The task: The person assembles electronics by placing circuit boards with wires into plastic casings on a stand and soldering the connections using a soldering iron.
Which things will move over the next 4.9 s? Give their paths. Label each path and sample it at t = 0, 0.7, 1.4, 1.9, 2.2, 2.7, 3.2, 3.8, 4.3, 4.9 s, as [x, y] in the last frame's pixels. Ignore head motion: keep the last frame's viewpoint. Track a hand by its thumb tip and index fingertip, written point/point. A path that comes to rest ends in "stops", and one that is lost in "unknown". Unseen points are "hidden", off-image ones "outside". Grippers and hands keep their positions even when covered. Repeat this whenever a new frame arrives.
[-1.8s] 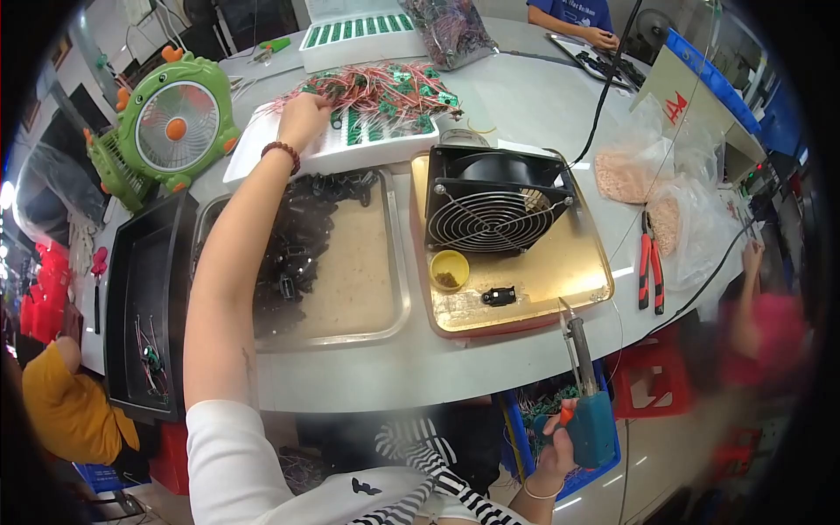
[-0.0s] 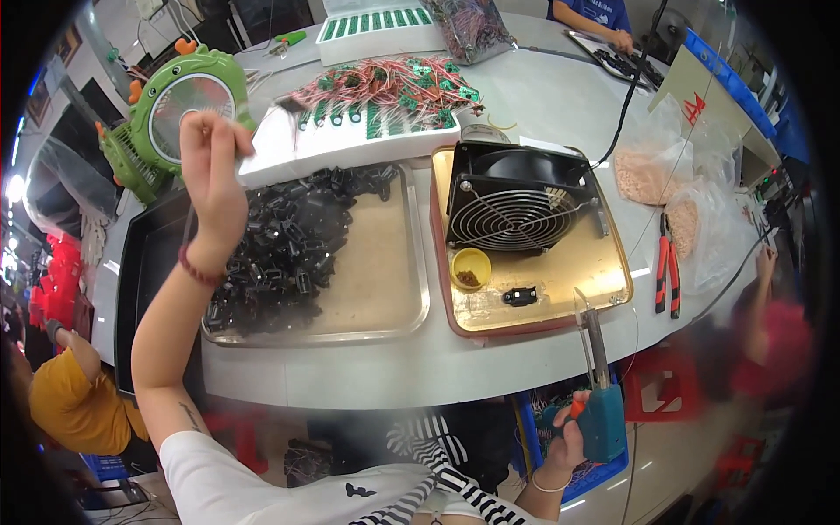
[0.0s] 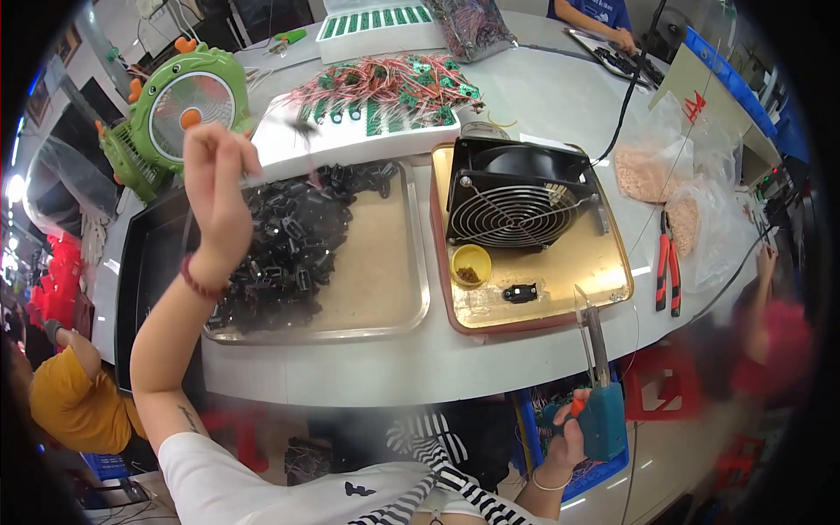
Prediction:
teal soldering gun: [602, 406] [603, 420] [604, 422] [606, 422] [606, 422] [607, 424] [613, 424] [615, 425] [613, 421] [612, 416]
green circuit board with wires: [286, 134] [388, 252] [377, 250] [376, 251] [371, 248] [368, 243] [368, 275] [479, 320] [494, 318] [496, 312]
left hand: [238, 141]/[242, 142] [391, 307]/[395, 295] [372, 292]/[381, 277] [384, 287]/[376, 278] [379, 285]/[372, 275] [371, 282]/[366, 269] [363, 259]/[353, 270] [478, 334]/[483, 338] [493, 329]/[495, 323] [487, 325]/[491, 320]
right hand: [568, 426]/[588, 390] [570, 438]/[592, 401] [570, 439]/[593, 401] [572, 438]/[593, 402] [572, 439]/[594, 403] [572, 440]/[596, 407] [577, 438]/[603, 405] [580, 439]/[606, 406] [576, 436]/[600, 404] [575, 433]/[599, 399]

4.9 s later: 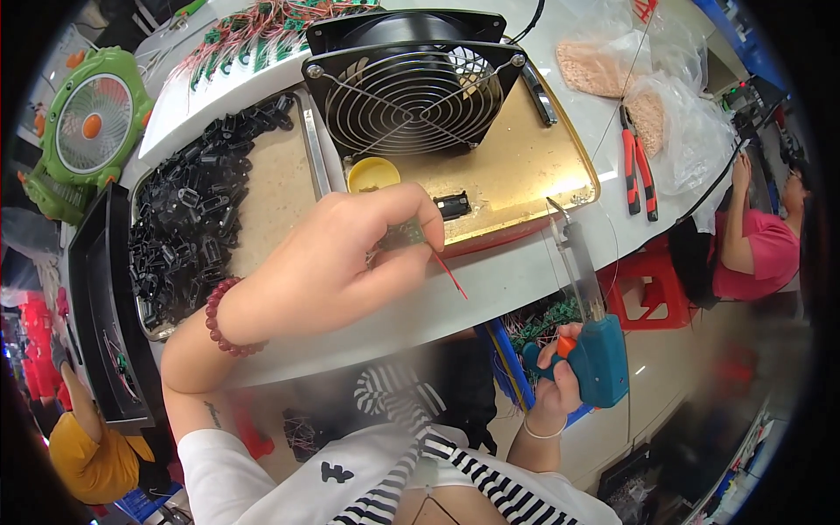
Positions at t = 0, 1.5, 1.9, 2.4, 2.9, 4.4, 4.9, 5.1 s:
teal soldering gun: [597, 343] [566, 358] [553, 363] [551, 358] [556, 356] [571, 358] [577, 357] [578, 356]
green circuit board with wires: [417, 239] [425, 211] [427, 217] [431, 220] [433, 225] [434, 229] [430, 227] [423, 195]
left hand: [408, 258]/[413, 250] [418, 187]/[408, 189] [420, 186]/[409, 186] [417, 185]/[407, 185] [421, 188]/[410, 186] [421, 196]/[405, 196] [416, 197]/[405, 194] [415, 225]/[425, 207]
right hand: [557, 366]/[578, 323] [524, 373]/[534, 341] [508, 368]/[514, 354] [506, 367]/[515, 355] [511, 367]/[519, 356] [525, 381]/[548, 332] [530, 382]/[550, 329] [532, 382]/[552, 327]

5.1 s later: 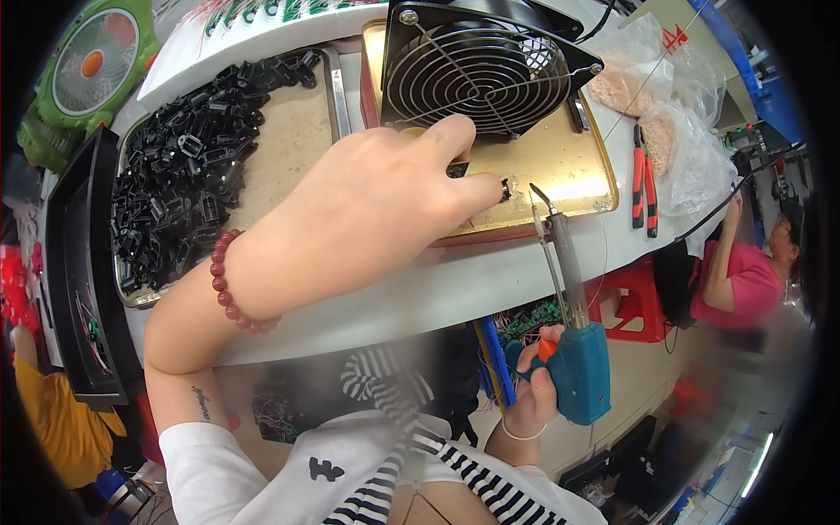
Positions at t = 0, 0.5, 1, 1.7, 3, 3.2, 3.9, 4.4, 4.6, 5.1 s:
teal soldering gun: [579, 356] [572, 355] [568, 350] [572, 349] [579, 354] [576, 357] [560, 356] stops
green circuit board with wires: [466, 177] [476, 178] [485, 178] [487, 179] [468, 172] [476, 160] hidden hidden hidden hidden
left hand: [452, 207]/[467, 189] [459, 180]/[451, 169] [466, 172]/[460, 166] [467, 176]/[458, 172] [443, 214]/[439, 199] [446, 197]/[444, 186] [444, 207]/[438, 189] stops
right hand: [534, 377]/[555, 326] [530, 375]/[552, 329] [530, 366]/[536, 335] [528, 374]/[549, 325] [536, 380]/[555, 328] [531, 382]/[550, 329] [519, 365]/[521, 353] [510, 366]/[518, 353] [512, 364]/[522, 352] [516, 368]/[524, 355]

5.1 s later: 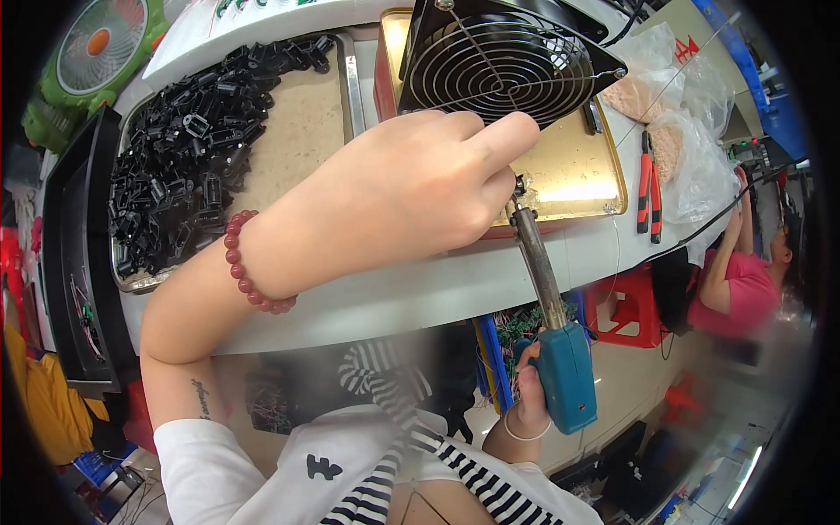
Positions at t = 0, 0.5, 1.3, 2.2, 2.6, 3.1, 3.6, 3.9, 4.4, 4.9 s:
teal soldering gun: [563, 358] [564, 358] [573, 359] [589, 354] [600, 329] [591, 327] [584, 346] [586, 348] [584, 349] [593, 349]
green circuit board with wires: hidden hidden hidden hidden [79, 346] [103, 337] [83, 326] stops
black plastic casing: [518, 186] [518, 186] [518, 186] [472, 211] [216, 442] [83, 259] hidden hidden hidden hidden
black plastic casing: hidden hidden hidden hidden hidden hidden hidden hidden [326, 176] [414, 193]
left hand: [459, 199]/[458, 180] [459, 200]/[455, 181] [463, 201]/[456, 182] [442, 195]/[414, 176] [64, 337]/[66, 327] [96, 337]/[97, 347] [197, 259]/[193, 251] [221, 246]/[224, 236] [301, 224]/[316, 205] [367, 203]/[389, 179]
right hand: [519, 367]/[528, 354] [520, 365]/[533, 350] [529, 368]/[540, 350] [553, 370]/[576, 320] [569, 345]/[584, 298] [561, 341]/[575, 294] [546, 369]/[566, 318] [550, 368]/[571, 320] stops

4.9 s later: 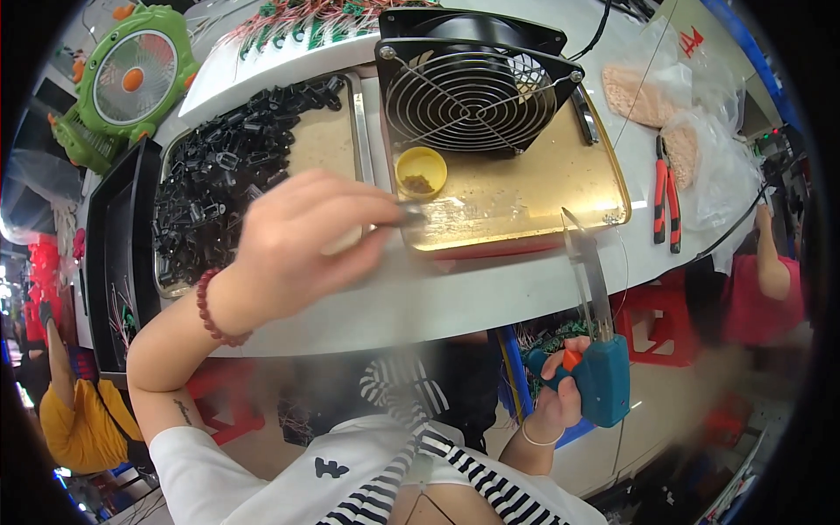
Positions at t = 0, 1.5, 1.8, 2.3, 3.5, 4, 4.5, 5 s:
black plastic casing: [411, 217] [430, 217] stops
black plastic casing: hidden hidden hidden hidden [348, 191] [488, 209] [479, 212] [479, 212]
black plastic casing: hidden [275, 183] [286, 172] [300, 166] stops
left hand: [367, 227]/[380, 205] [254, 204]/[262, 188] [261, 200]/[271, 184] [282, 212]/[290, 205] [330, 208]/[324, 191] [459, 220]/[457, 209] [385, 186]/[385, 154] [395, 194]/[386, 160]

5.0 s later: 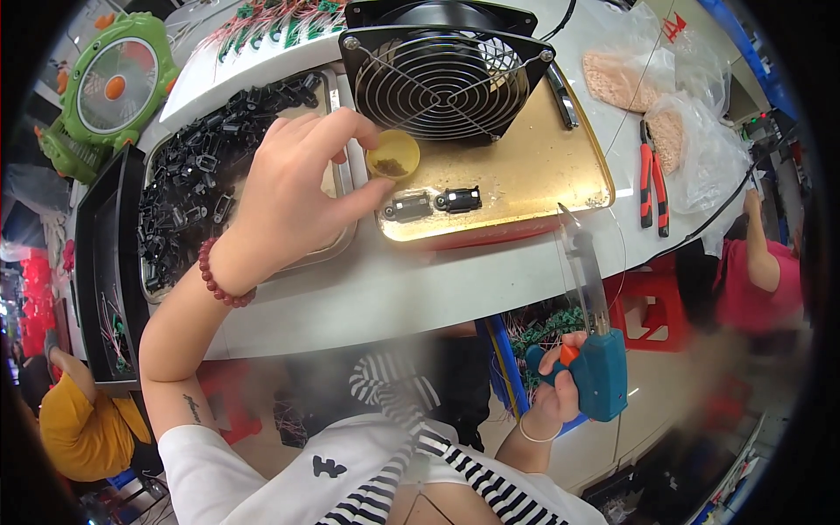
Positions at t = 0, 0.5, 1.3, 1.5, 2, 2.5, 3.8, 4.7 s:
small yellow cup: [391, 155] [307, 147] [342, 150] stops
green circuit board with wires: hidden hidden hidden hidden [266, 33] [151, 12] [260, 184] [326, 242]
left hand: [373, 185]/[362, 151] [301, 167]/[283, 144] [253, 98]/[247, 84] [227, 61]/[227, 56] [265, 37]/[262, 37] [130, 19]/[138, 17] [260, 212]/[247, 194] [313, 260]/[324, 274]

